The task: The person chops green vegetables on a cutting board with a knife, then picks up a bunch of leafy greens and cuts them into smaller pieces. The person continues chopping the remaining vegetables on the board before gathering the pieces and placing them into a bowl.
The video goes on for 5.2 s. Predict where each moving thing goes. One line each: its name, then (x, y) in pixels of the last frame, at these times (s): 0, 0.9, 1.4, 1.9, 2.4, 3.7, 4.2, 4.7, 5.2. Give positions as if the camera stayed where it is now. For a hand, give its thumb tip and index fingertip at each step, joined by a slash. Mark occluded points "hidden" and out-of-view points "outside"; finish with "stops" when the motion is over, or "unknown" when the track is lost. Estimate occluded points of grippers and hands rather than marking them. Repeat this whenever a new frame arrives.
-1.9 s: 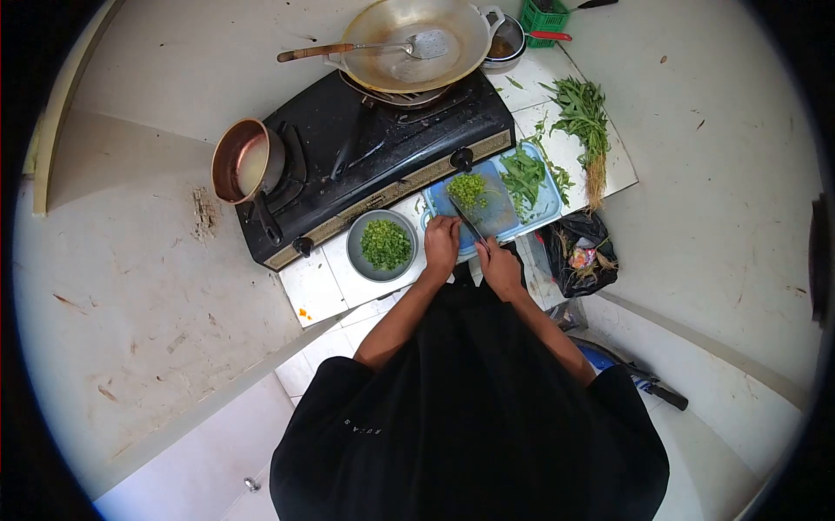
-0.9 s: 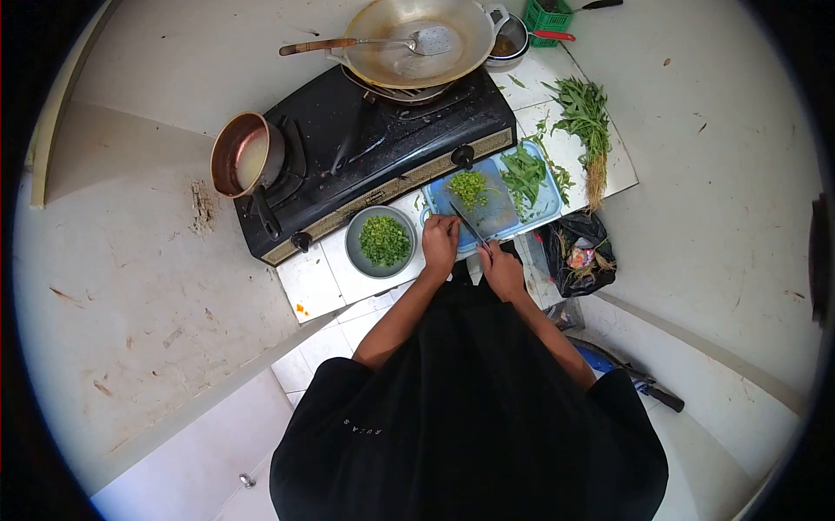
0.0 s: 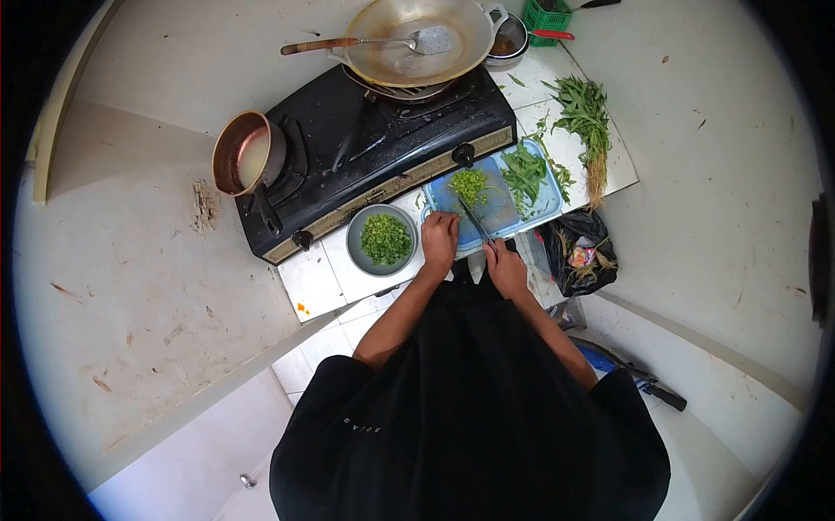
right hand: (485, 244)/(494, 246) (477, 222)/(487, 224) (482, 237)/(493, 241) (480, 237)/(490, 240) (485, 240)/(495, 241) (479, 237)/(491, 239) (482, 245)/(493, 246) (477, 236)/(488, 238) (483, 241)/(493, 243)

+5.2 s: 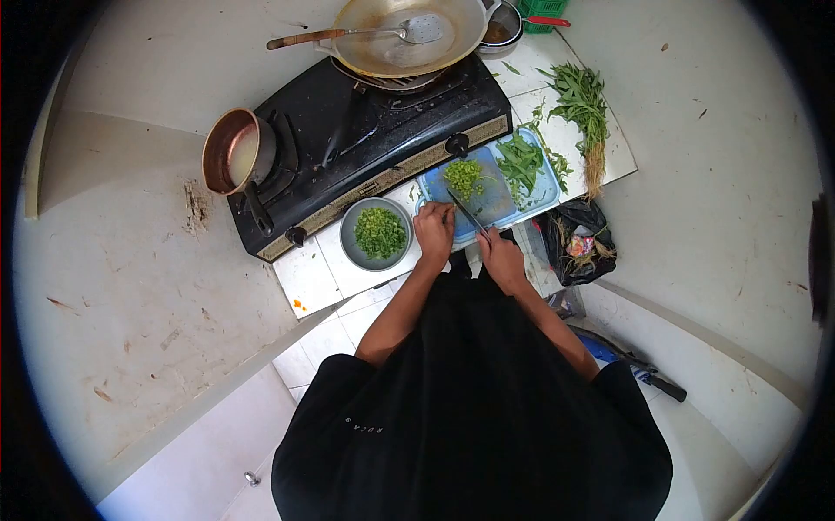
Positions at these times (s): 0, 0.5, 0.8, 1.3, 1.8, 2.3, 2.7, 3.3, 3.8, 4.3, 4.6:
right hand: (479, 233)/(490, 235) (470, 217)/(482, 219) (478, 230)/(489, 231) (473, 223)/(484, 225) (476, 236)/(487, 237) (469, 216)/(480, 219) (475, 235)/(485, 238) (473, 224)/(483, 227) (470, 228)/(482, 231) stops

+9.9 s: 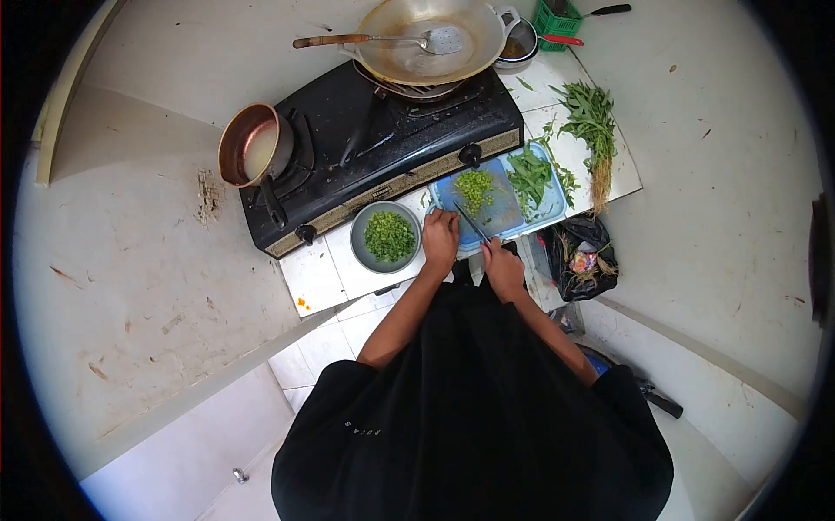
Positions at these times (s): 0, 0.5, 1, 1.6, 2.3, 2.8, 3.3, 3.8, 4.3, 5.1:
kitchen knife with dark handle: (475, 227) (470, 225) (464, 214) (469, 225) (480, 223) (483, 206) (500, 208) (545, 207) (583, 202) (573, 203)
left hand: (453, 216)/(454, 213) (455, 216)/(455, 212) (455, 219)/(456, 216) (456, 218)/(454, 216) (450, 209)/(451, 204) (447, 209)/(448, 202) (455, 208)/(456, 202) (510, 186)/(509, 180) (533, 176)/(532, 175) (527, 161)/(525, 159)
right hand: (482, 242)/(493, 244) (478, 241)/(489, 243) (467, 223)/(478, 226) (475, 240)/(485, 243) (491, 238)/(499, 238) (491, 215)/(501, 215) (513, 220)/(518, 217) (552, 225)/(555, 228) (586, 215)/(586, 221) (578, 216)/(580, 224)

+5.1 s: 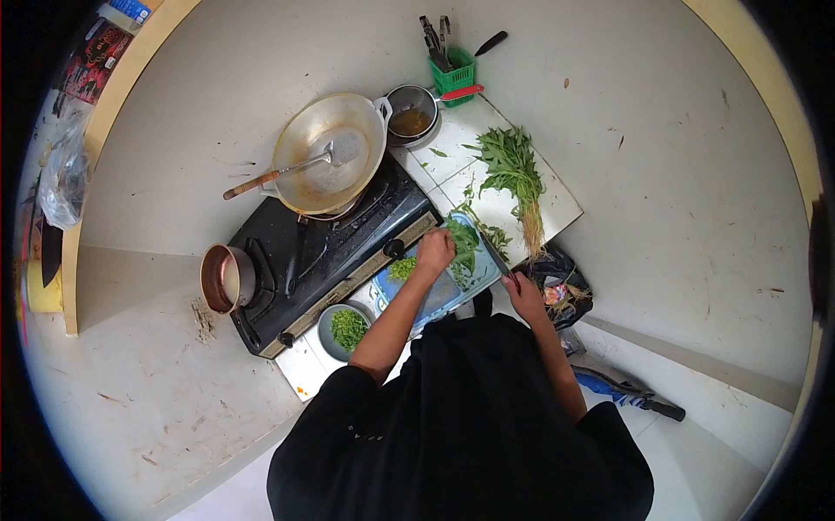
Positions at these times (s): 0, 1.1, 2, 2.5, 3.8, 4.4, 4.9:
kitchen knife with dark handle: (500, 263) (501, 269) (499, 269) (498, 267) (474, 280) (433, 269) (444, 276)
small bunch of green leaves: hidden hidden hidden (448, 237) (421, 269) (411, 295) (413, 294)
left hand: (448, 236)/(447, 234) (451, 251)/(451, 251) (454, 247)/(454, 246) (451, 257)/(451, 251) (415, 278)/(422, 274) (406, 302)/(409, 297) (413, 303)/(405, 293)
right hand: (506, 275)/(513, 279) (506, 283)/(513, 285) (504, 283)/(510, 283) (503, 281)/(510, 284) (487, 288)/(492, 287) (444, 273)/(454, 267) (454, 283)/(465, 279)

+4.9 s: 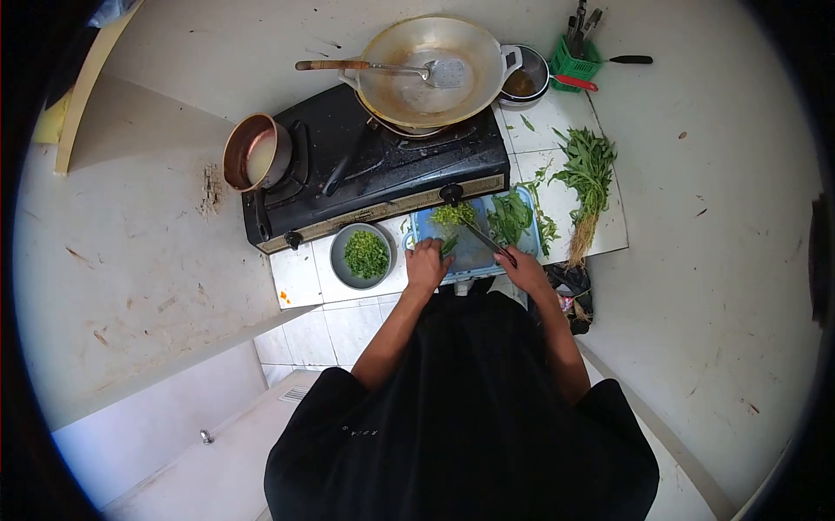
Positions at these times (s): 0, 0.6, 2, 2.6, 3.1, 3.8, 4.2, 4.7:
kitchen knife with dark handle: (488, 242) (482, 244) (483, 251) (485, 250) (484, 251) (469, 245) (470, 257) (469, 247)
small bunch of green leaves: (449, 246) (451, 247) (449, 243) (450, 244) (446, 248) (427, 248) (440, 245) (439, 244)
left hand: (445, 255)/(441, 242) (443, 248)/(452, 242) (454, 250)/(454, 247) (453, 249)/(453, 243) (449, 252)/(450, 246) (427, 239)/(428, 237) (440, 241)/(439, 239) (442, 243)/(440, 238)
right hand: (496, 254)/(505, 255) (491, 256)/(500, 258) (492, 264)/(503, 266) (493, 265)/(503, 265) (493, 265)/(503, 266) (477, 258)/(489, 258) (479, 270)/(491, 272) (479, 259)/(489, 260)

